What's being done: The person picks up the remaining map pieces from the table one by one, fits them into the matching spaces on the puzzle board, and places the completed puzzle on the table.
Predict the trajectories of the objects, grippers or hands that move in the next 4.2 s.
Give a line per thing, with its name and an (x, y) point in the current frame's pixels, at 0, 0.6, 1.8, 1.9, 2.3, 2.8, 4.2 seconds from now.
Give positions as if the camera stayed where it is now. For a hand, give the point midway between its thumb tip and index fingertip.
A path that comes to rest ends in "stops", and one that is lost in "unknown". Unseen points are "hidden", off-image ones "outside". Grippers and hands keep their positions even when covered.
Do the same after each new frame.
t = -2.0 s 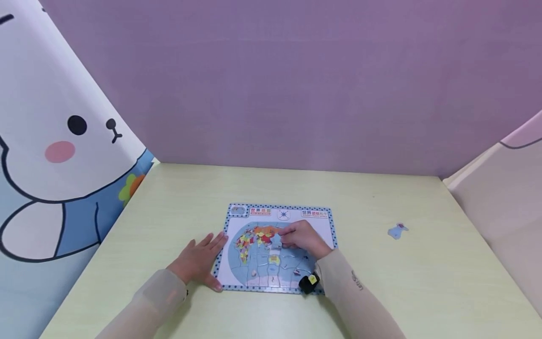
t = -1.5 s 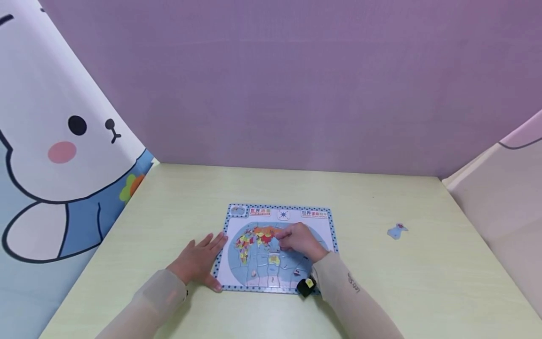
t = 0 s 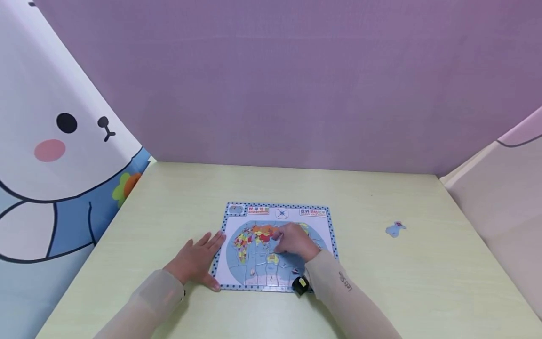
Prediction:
right hand: (270, 247) (270, 247) (306, 235) (312, 234) (335, 232) (358, 236) (398, 233)

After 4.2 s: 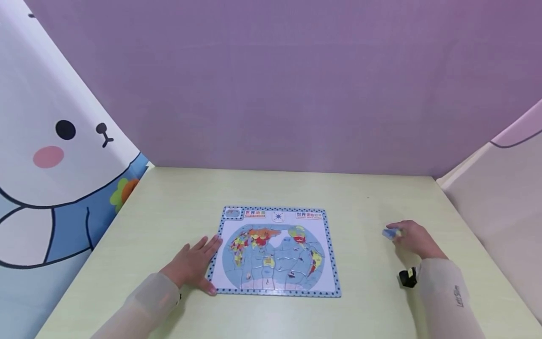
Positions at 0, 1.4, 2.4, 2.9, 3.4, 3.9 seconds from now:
blue puzzle piece with a purple-red mark: (391, 234) (386, 234) (387, 240) (391, 251) (390, 253) (373, 244)
right hand: (390, 234) (388, 237) (385, 243) (388, 250) (383, 244) (371, 234)

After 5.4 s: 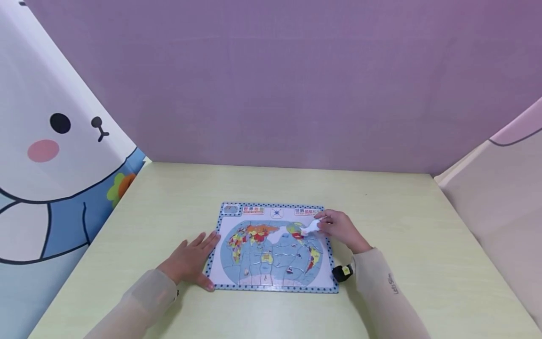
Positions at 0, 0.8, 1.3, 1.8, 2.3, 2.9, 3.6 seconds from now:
blue puzzle piece with a purple-red mark: (311, 227) (286, 228) (283, 232) (278, 232) (280, 227) (277, 234) (275, 235)
right hand: (315, 223) (288, 222) (280, 226) (275, 239) (278, 231) (276, 228) (272, 231)

